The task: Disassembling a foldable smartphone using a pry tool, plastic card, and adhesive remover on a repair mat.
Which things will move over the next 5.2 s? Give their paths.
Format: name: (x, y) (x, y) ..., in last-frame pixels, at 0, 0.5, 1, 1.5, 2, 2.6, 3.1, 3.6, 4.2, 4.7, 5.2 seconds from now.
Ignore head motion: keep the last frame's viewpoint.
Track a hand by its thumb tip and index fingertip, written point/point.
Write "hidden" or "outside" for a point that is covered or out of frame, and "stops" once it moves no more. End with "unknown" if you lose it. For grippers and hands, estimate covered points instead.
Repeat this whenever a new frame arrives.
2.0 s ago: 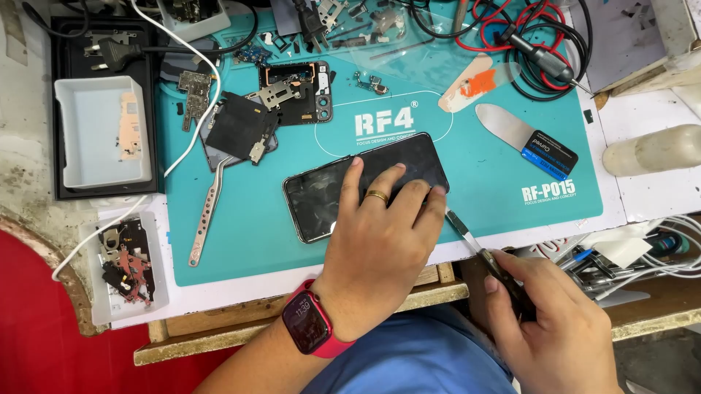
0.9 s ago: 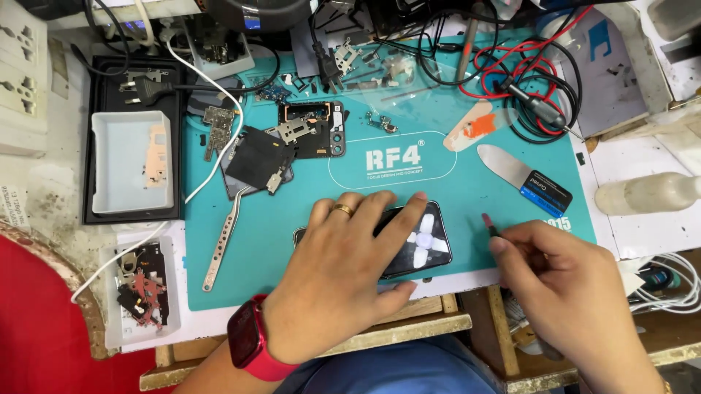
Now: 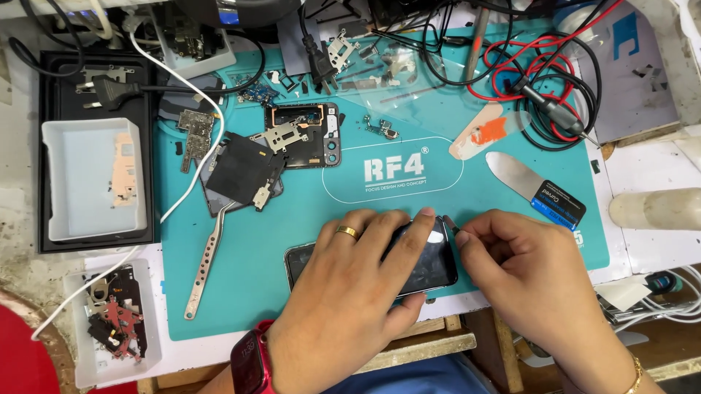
thin pry knife with dark wooden handle: (464, 243) (458, 244) (455, 247) (459, 259) (465, 278) (463, 273) (450, 242) (453, 247) (456, 254) (465, 275) (564, 220)
left hand: (421, 295)/(427, 214) (421, 291)/(426, 218) (421, 292)/(420, 221) (424, 293)/(417, 225) (420, 292)/(416, 226) (421, 294)/(415, 230) (422, 294)/(410, 228) (421, 293)/(409, 228) (423, 293)/(408, 226) (420, 294)/(410, 231) (417, 299)/(414, 232)
right hand: (465, 240)/(465, 260) (459, 244)/(460, 257) (461, 254)/(479, 280) (466, 271)/(484, 296) (475, 299)/(482, 315) (471, 286)/(472, 295) (460, 253)/(469, 273) (460, 248)/(483, 278) (468, 265)/(490, 292) (478, 295)/(486, 310) (557, 220)/(555, 209)

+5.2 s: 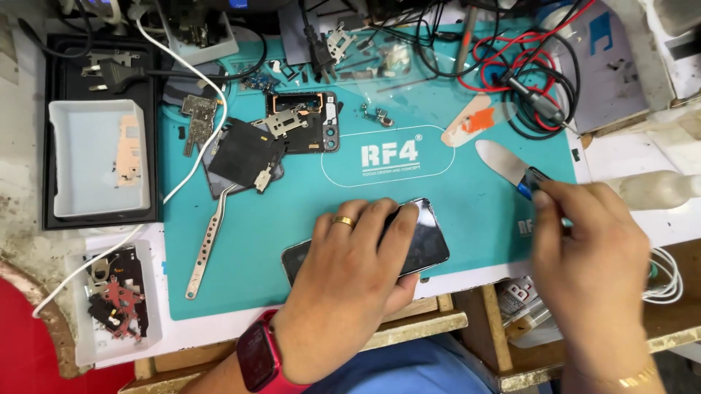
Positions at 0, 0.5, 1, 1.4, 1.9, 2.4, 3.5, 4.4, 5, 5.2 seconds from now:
thin pry knife with dark wooden handle: (548, 199) (541, 213) (541, 213) (541, 213) (541, 213) (541, 213) (541, 213) (462, 224) (444, 221) (441, 219)
translucent squeeze bottle with needle tip: (655, 190) (647, 192) (491, 288) (485, 279) (490, 286) (515, 331) (656, 188) stops
right hand: (541, 199)/(539, 189) (634, 189)/(678, 192) (473, 297)/(485, 265) (465, 282)/(477, 265) (471, 293)/(486, 269) (494, 335)/(509, 298) (572, 224)/(587, 216) (464, 228)/(466, 240) (449, 227)/(451, 246) (447, 226)/(448, 245)

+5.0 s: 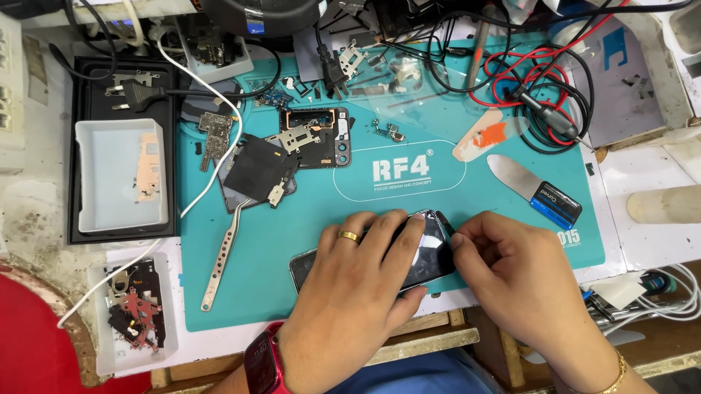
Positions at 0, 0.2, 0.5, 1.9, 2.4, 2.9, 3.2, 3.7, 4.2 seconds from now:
thin pry knife with dark wooden handle: (456, 235) (452, 234) (447, 235) hidden (454, 254) (460, 266) hidden hidden hidden
right hand: (460, 242)/(462, 261) (458, 241)/(460, 260) (456, 252)/(472, 271) (458, 254)/(476, 277) (462, 272)/(475, 282) (472, 283)/(481, 294) (465, 268)/(482, 286) (454, 248)/(470, 270) (451, 238)/(470, 261)

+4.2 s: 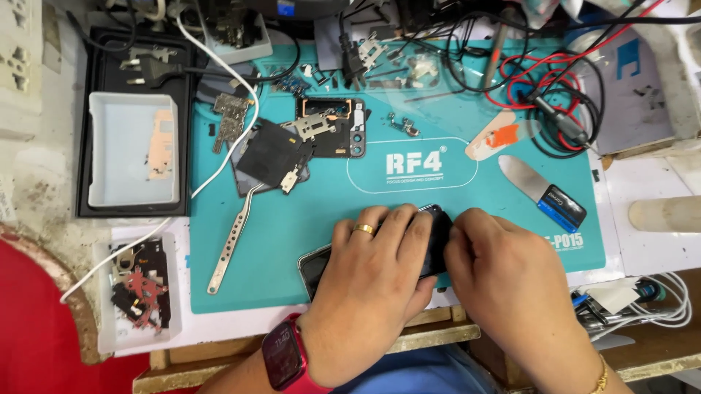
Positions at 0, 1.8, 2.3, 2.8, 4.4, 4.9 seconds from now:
black foldable smartphone: (380, 257) (383, 265) (389, 263) (378, 264) hidden (435, 239)
left hand: (432, 281)/(425, 219) (426, 285)/(417, 220) (428, 289)/(421, 219) (413, 292)/(436, 234) unknown

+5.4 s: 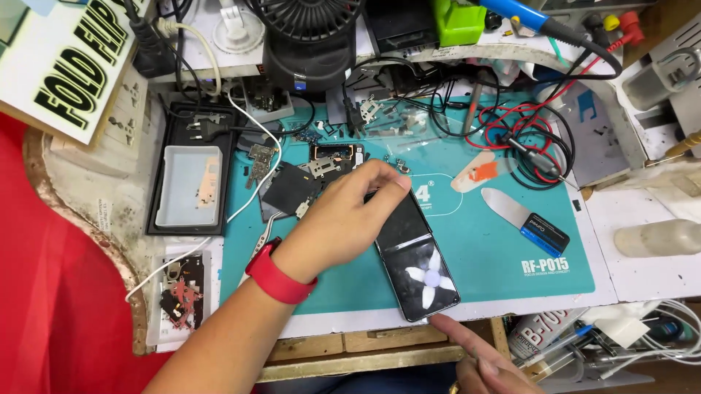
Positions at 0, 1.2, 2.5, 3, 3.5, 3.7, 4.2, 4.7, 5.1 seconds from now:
black foldable smartphone: (411, 246) (380, 253) (401, 250) (402, 252) (399, 250) (399, 248) (398, 248) (405, 255) (401, 251)
thin pry knife with dark wooden handle: hidden (404, 154) (524, 209) (524, 209) (524, 209) (524, 209) (524, 209) (528, 210) (526, 222)
left hand: (405, 183)/(403, 192) (309, 188)/(310, 167) (411, 344)/(415, 302) (397, 321)/(404, 298) (404, 329)/(409, 279) (404, 327)/(408, 278) (395, 291)/(416, 278) (397, 224)/(424, 229) (382, 235)/(420, 239)

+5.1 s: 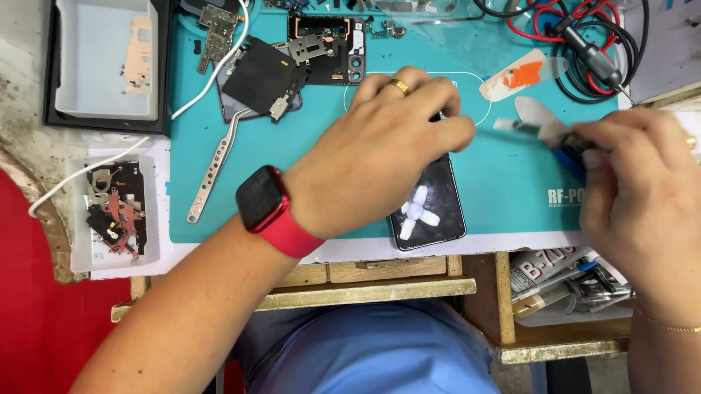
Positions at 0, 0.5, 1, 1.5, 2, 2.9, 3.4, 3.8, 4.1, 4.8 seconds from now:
thin pry knife with dark wooden handle: (570, 138) (559, 172) (540, 172) (534, 171) (530, 178) (531, 197) (532, 194) (524, 190) (527, 187) (524, 182)
left hand: (391, 144)/(442, 148) (413, 140)/(446, 164) (430, 136)/(452, 156) (423, 136)/(454, 156) (433, 151)/(459, 170) (446, 169)/(473, 192) (451, 176)/(465, 194) (456, 177)/(465, 193) (458, 181)/(464, 190) (434, 173)/(459, 175)
right hand: (608, 153)/(586, 127) (585, 181)/(561, 158) (569, 176)/(543, 155) (558, 172)/(535, 155) (562, 181)/(527, 166) (565, 189)/(523, 179) (465, 248)/(465, 236) (465, 241)/(467, 233) (468, 238)/(466, 234) (468, 235)/(467, 228)

